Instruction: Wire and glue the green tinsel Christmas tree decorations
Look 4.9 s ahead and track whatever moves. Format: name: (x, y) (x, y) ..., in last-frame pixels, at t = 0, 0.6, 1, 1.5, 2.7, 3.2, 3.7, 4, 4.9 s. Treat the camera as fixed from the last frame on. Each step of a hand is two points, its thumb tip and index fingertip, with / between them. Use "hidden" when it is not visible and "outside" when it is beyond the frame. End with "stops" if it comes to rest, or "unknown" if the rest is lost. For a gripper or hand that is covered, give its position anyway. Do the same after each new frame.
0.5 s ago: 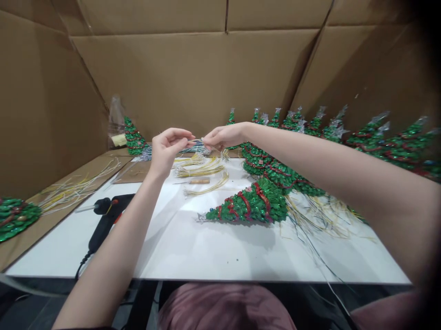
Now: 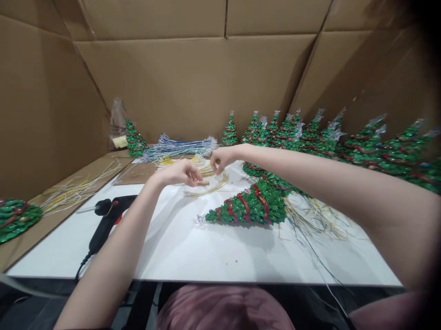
yellow and white wire pair: (214, 174) (211, 190) (211, 191) hidden hidden hidden hidden hidden hidden
yellow and white wire pair: hidden hidden hidden (197, 167) (177, 145) (200, 149) (201, 147) (207, 149) (214, 188)
left hand: (196, 186)/(201, 183) (191, 189)/(197, 188) (177, 164)/(182, 160) (179, 167)/(182, 165) (144, 133)/(150, 124) (180, 138)/(181, 136) (184, 141)/(184, 138) (197, 151)/(195, 155) (201, 191)/(199, 192)
right hand: (219, 175)/(217, 173) (225, 182)/(218, 181) (217, 176)/(213, 174) (205, 176)/(201, 169) (204, 177)/(202, 171) (205, 146)/(206, 151) (195, 144)/(205, 152) (199, 151)/(211, 155) (228, 180)/(224, 178)

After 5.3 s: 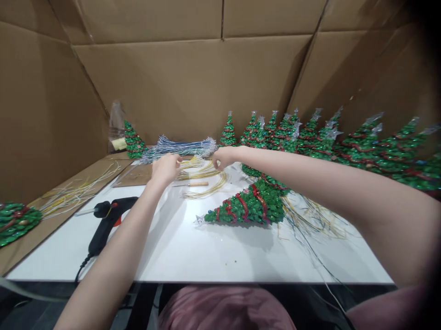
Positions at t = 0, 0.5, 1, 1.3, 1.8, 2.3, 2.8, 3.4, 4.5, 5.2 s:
yellow and white wire pair: hidden (196, 168) (189, 160) (175, 128) (200, 143) (213, 165) (212, 187) (210, 192) hidden hidden
left hand: (179, 165)/(182, 163) (179, 173)/(181, 173) (166, 149)/(168, 152) (140, 129)/(143, 126) (180, 139)/(177, 136) (198, 172)/(200, 172) (192, 189)/(198, 191) (177, 175)/(183, 170) (186, 182)/(189, 182) (186, 192)/(190, 194)
right hand: (220, 172)/(216, 168) (208, 178)/(205, 169) (207, 177)/(205, 170) (207, 176)/(205, 170) (201, 137)/(202, 144) (211, 169)/(225, 170) (210, 183)/(216, 182) (209, 175)/(203, 169) (202, 197)/(204, 193) (205, 194)/(206, 191)

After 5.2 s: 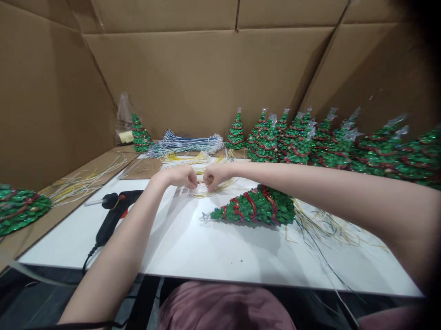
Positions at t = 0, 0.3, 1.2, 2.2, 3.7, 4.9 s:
left hand: (192, 188)/(196, 190) (193, 188)/(196, 190) (184, 189)/(191, 189) (195, 179)/(197, 169) (188, 192)/(189, 192) (191, 188)/(190, 188)
right hand: (211, 191)/(212, 188) (211, 190)/(211, 189) (206, 186)/(208, 182) (198, 182)/(203, 180) (203, 187)/(207, 185) (203, 186)/(207, 185)

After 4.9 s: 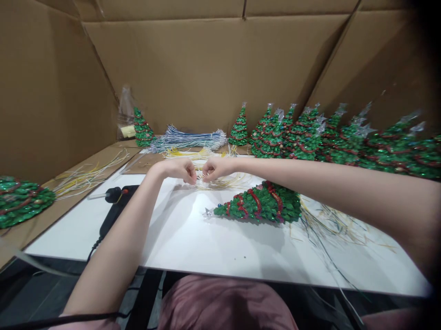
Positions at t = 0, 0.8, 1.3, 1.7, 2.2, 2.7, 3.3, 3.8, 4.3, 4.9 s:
yellow and white wire pair: hidden hidden hidden (219, 182) (224, 166) (244, 114) (300, 168) (302, 179) (303, 179) (309, 186)
left hand: (194, 184)/(193, 183) (194, 183)/(194, 182) (195, 183)/(193, 181) (195, 184)/(193, 182) (212, 176)/(211, 169) (234, 134)/(233, 148) (279, 178)/(270, 173) (294, 188)/(279, 193) (295, 187)/(281, 198) (301, 189)/(292, 210)
right hand: (206, 182)/(210, 181) (205, 183)/(210, 181) (207, 181)/(210, 180) (207, 181)/(210, 181) (211, 170)/(213, 168) (252, 107)/(251, 113) (304, 169)/(302, 174) (304, 177)/(309, 183) (311, 174)/(312, 179) (337, 167)/(325, 186)

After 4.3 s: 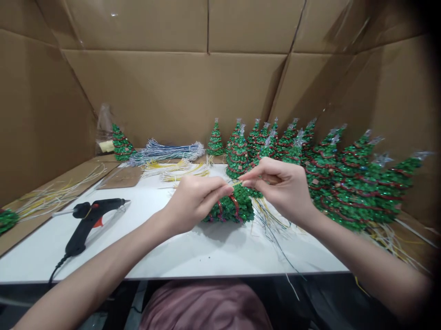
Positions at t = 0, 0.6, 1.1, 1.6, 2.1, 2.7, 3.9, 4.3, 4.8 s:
yellow and white wire pair: (238, 183) (239, 188) (229, 181) (184, 159) (145, 216) (145, 212) (152, 206) (149, 208) (141, 216)
left hand: (231, 190)/(226, 200) (231, 191)/(230, 208) (202, 202)/(198, 215) (189, 210)/(188, 214) (195, 208)/(196, 211) (194, 205)/(195, 207) (197, 205)/(196, 209) (196, 205)/(195, 207) (191, 205)/(191, 207)
right hand: (245, 179)/(242, 183) (257, 173)/(248, 188) (261, 160)/(260, 166) (255, 173)/(252, 174) (245, 199)/(248, 205) (279, 241)/(276, 238) (302, 224)/(301, 221) (298, 217)/(294, 207) (240, 185)/(250, 206)

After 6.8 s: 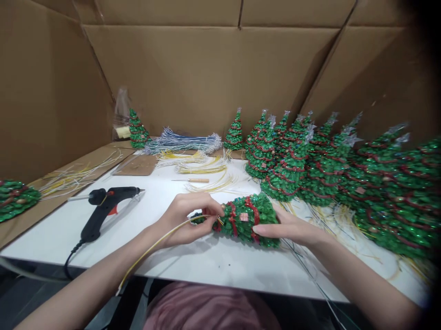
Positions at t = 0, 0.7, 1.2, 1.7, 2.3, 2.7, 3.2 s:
green Christmas tree with red garland: (240, 219) (232, 216) stops
yellow and white wire pair: (161, 239) (179, 257) (183, 259) (172, 254) (166, 257) (165, 256) (168, 259)
left hand: (212, 216)/(221, 218) (210, 223)/(220, 226) (212, 223)/(219, 228) (213, 217)/(213, 219) (211, 216)/(215, 209) (213, 215)/(217, 210) (212, 217)/(218, 213)
right hand: (254, 229)/(237, 209) (243, 228)/(223, 206) (244, 229)/(223, 207) (243, 229)/(224, 210) (243, 227)/(224, 210) (244, 230)/(231, 223) (243, 228)/(229, 219)

